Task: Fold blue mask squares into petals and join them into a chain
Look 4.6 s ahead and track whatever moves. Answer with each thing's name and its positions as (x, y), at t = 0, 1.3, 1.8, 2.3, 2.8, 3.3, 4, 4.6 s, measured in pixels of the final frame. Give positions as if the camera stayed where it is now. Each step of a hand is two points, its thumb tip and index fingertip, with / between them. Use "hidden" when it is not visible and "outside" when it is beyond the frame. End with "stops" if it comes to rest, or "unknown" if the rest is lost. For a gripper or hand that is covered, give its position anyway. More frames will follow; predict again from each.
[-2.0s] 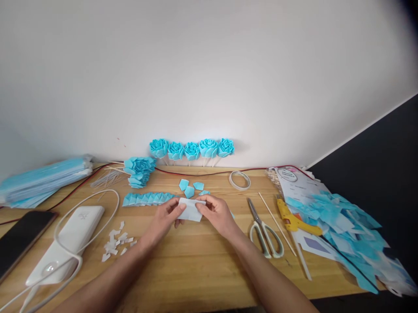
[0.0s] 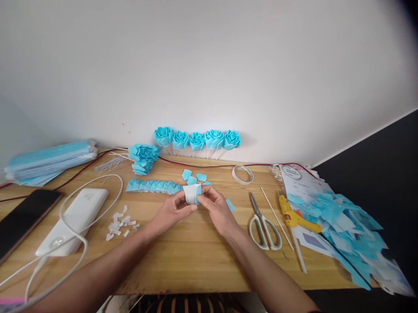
blue and white mask square: (192, 194) (196, 191) (175, 218) (186, 219) stops
stack of blue mask squares: (230, 205) (230, 205) (230, 205) (230, 205) (230, 205) (225, 209) (209, 216) (214, 207)
left hand: (198, 205)/(199, 199) (186, 190)/(185, 195) (159, 218)/(162, 218) (173, 241)/(180, 229) (169, 239)/(176, 231) (203, 216)/(209, 214) (199, 213)/(196, 221) (195, 204)/(199, 199)
right hand: (198, 196)/(201, 197) (203, 193)/(200, 181) (186, 219)/(178, 203) (227, 204)/(220, 191) (266, 203)/(258, 195) (228, 207)/(221, 197) (212, 218)/(209, 215) (236, 191)/(229, 179)

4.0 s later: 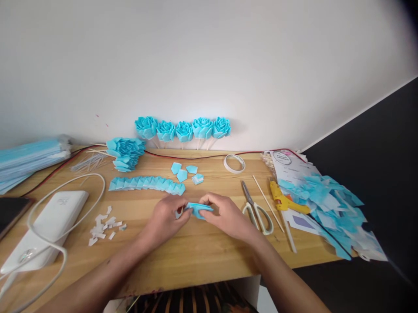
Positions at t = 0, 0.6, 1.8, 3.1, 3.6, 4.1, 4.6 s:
stack of blue mask squares: (199, 210) (205, 199) stops
thin white tape roll: (234, 163) (234, 163) (193, 186) (187, 186) stops
white-handled scissors: (253, 209) (253, 209) (253, 209) (241, 226) (203, 245) (193, 223) (190, 214)
left hand: (189, 206)/(186, 215) (184, 198)/(189, 192) (189, 202)/(196, 200) (171, 190)/(186, 192) (168, 190)/(185, 196) (172, 193)/(187, 201) (174, 196)/(187, 201)
right hand: (203, 210)/(199, 207) (227, 180)/(220, 169) (194, 208)/(187, 203) (252, 239)/(225, 218) (245, 263)/(192, 245) (198, 232)/(180, 221) (196, 217)/(178, 216)

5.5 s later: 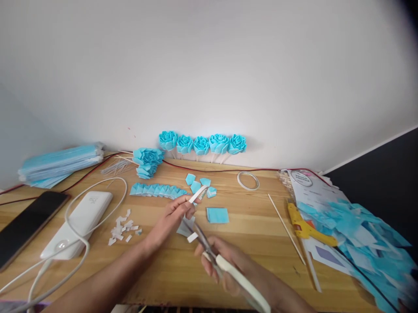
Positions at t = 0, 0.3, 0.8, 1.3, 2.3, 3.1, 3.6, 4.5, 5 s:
blue and white mask square: (185, 228) (185, 228) (185, 228) (185, 228) (185, 228) (185, 228) (185, 228) (185, 228) (181, 219)
thin white tape roll: (198, 195) (200, 198) (198, 197) (198, 199) (202, 204) (202, 198) (235, 198) stops
white-handled scissors: (223, 242) (227, 246) (232, 241) (225, 245) (218, 240) (233, 255) (296, 255) (255, 248) (255, 248)
left hand: (191, 200)/(199, 204) (188, 199)/(197, 208) (188, 201)/(198, 207) (188, 202)/(194, 210) (192, 210)/(201, 213) (198, 213)/(207, 206) (242, 214)/(242, 209) (182, 197)/(189, 191) (188, 207)/(194, 193)

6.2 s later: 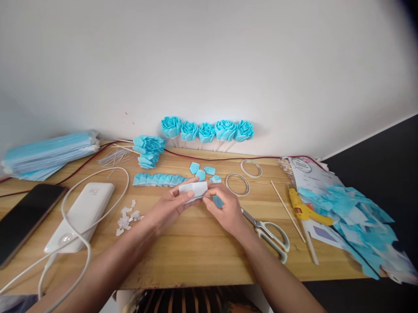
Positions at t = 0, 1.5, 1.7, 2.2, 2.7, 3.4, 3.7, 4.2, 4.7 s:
left hand: (195, 191)/(200, 179) (200, 196)/(200, 200) (199, 194)/(199, 198) (198, 193)/(196, 200) (198, 195)/(195, 201) (203, 200)/(197, 206) stops
right hand: (206, 198)/(205, 200) (207, 193)/(203, 179) (215, 193)/(212, 175) (207, 200)/(201, 203) (205, 201)/(201, 203) (206, 197)/(207, 198) (207, 196)/(208, 198) (208, 196)/(204, 185) (206, 198)/(201, 188)

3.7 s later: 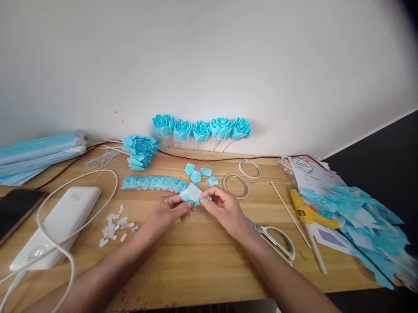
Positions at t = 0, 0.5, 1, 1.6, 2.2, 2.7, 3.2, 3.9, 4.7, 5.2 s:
blue and white mask square: (191, 195) (193, 195) (193, 193) (198, 194) (197, 200) (198, 207) (197, 208) (197, 208) (191, 209) (190, 210)
right hand: (202, 199)/(203, 201) (202, 199)/(198, 186) (200, 201)/(195, 190) (197, 204)/(198, 203) (203, 198)/(199, 198) (203, 198)/(202, 199) (201, 200)/(198, 196) (201, 200)/(199, 204) (202, 204)/(194, 206) (205, 204)/(194, 206)

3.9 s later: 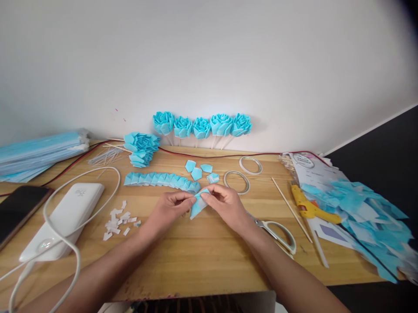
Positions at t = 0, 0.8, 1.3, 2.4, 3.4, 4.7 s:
blue and white mask square: (199, 203) (192, 204) (192, 204) (199, 199) (199, 197) (197, 194)
left hand: (198, 199)/(195, 209) (193, 192)/(189, 206) (194, 192)/(192, 203) (195, 195)/(194, 201) (198, 197)/(195, 207) (195, 194)/(193, 204)
right hand: (202, 194)/(200, 198) (203, 199)/(195, 200) (206, 198)/(195, 200) (199, 200)/(204, 207) (203, 196)/(204, 199) (203, 194)/(200, 185)

